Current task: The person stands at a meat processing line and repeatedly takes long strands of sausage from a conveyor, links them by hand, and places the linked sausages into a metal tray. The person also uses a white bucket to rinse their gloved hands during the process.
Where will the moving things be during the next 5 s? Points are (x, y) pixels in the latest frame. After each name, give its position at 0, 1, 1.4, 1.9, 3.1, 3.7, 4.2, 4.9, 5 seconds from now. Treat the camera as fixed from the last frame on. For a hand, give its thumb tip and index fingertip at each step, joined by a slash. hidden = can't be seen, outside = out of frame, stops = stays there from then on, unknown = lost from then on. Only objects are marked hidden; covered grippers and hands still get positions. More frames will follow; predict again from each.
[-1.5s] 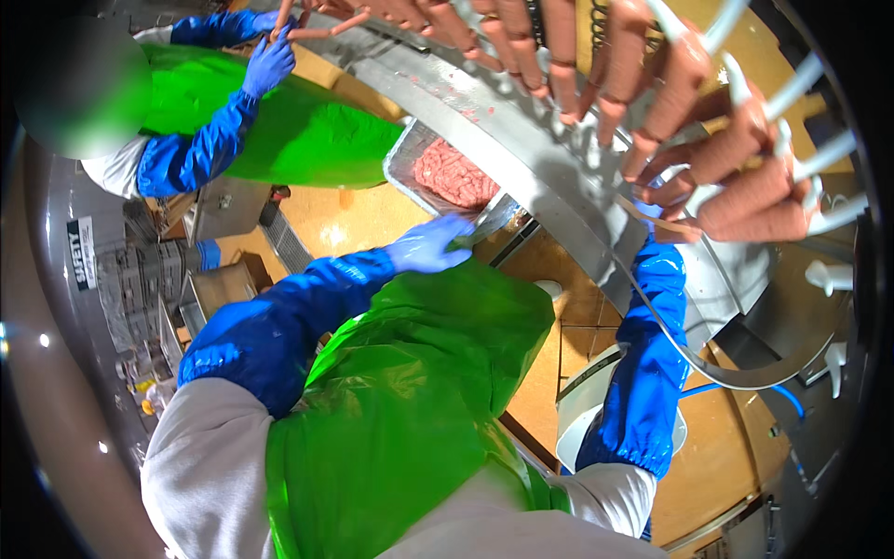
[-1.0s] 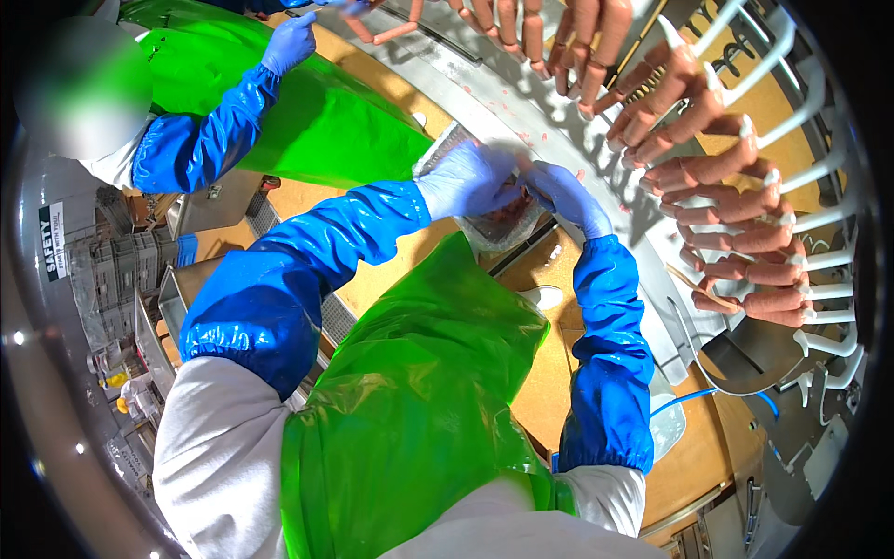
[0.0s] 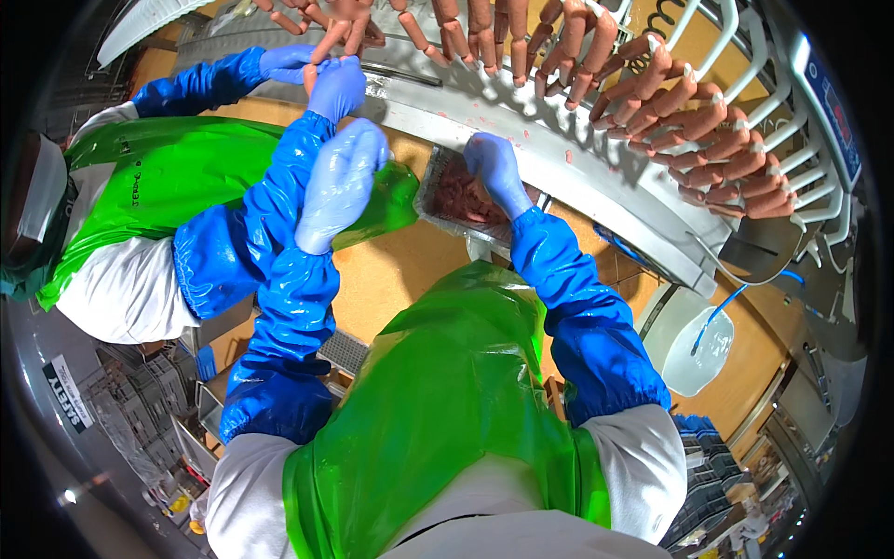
small sausage casing scrap: hidden (476, 147) (480, 143) (459, 146) (586, 250) hidden hidden hidden hidden
left hand: (376, 137)/(394, 146) (465, 169)/(461, 157) (474, 153)/(465, 149) (442, 144)/(438, 139) (588, 246)/(575, 240) (676, 403)/(671, 399) (599, 518)/(611, 528) (699, 388)/(693, 387) (709, 379)/(705, 374)
right hand: (471, 144)/(469, 161) (471, 168)/(456, 162) (476, 160)/(458, 156) (468, 161)/(466, 153) (584, 272)/(586, 244) (562, 552)/(558, 554) (561, 547)/(563, 540) (692, 389)/(692, 376) (706, 378)/(705, 369)

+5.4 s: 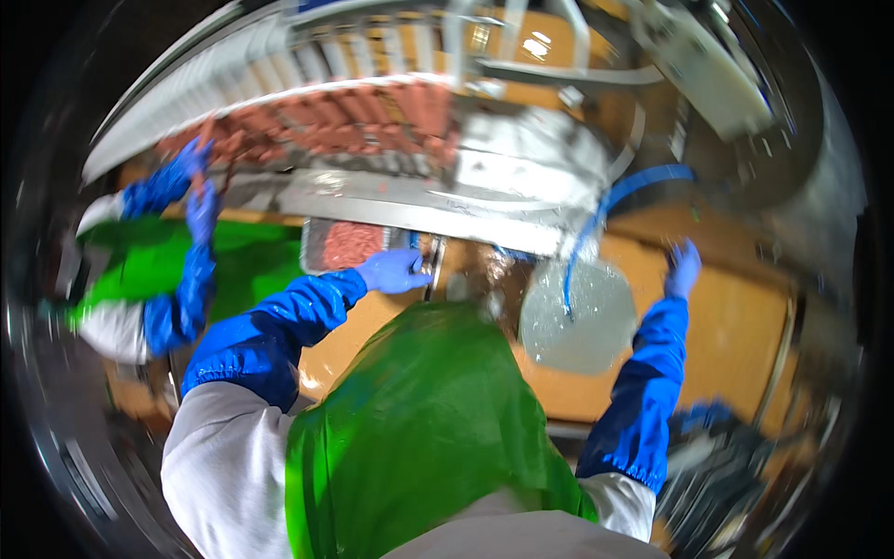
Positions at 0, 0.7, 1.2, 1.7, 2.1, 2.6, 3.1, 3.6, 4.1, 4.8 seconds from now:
short bunch of linked sausages: outside outside outside (291, 108) (280, 189) (464, 148) (480, 148) (471, 129) stops
left hand: (429, 281)/(414, 272) (343, 197)/(343, 184) (274, 155)/(279, 139) (254, 223)/(254, 221) (286, 156)/(288, 168) (442, 94)/(465, 99) (481, 97)/(483, 88) (479, 205)/(479, 171) (565, 243)/(571, 248) (523, 150)/(523, 113)
right hand: (684, 246)/(684, 240) (699, 222)/(693, 226) (618, 296)/(608, 289) (595, 302)/(588, 295) (568, 270)/(561, 265) (538, 292)/(530, 287) (559, 303)/(551, 297) (594, 292)/(587, 284) (586, 253)/(568, 235) (541, 182)/(540, 176)

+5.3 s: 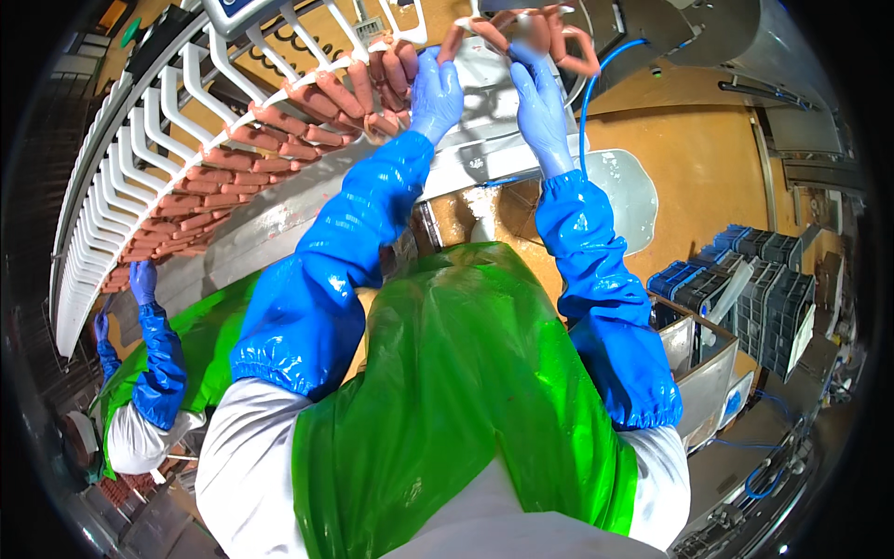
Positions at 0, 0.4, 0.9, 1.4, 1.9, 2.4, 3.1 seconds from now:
long strand of linked sausages: (496, 38) (450, 61) (474, 55) (467, 68) (459, 71) (442, 82) (403, 135)
left hand: (447, 64)/(448, 55) (419, 79)/(419, 99) (481, 120)/(462, 89) (493, 96)/(484, 80) (496, 96)/(487, 98) (453, 103)/(464, 125) (408, 128)/(412, 116)
right hand: (514, 66)/(509, 50) (476, 31)/(448, 37) (419, 86)/(416, 61) (491, 103)/(480, 115) (477, 103)/(479, 98) (437, 78)/(432, 82) (456, 155)/(456, 153)

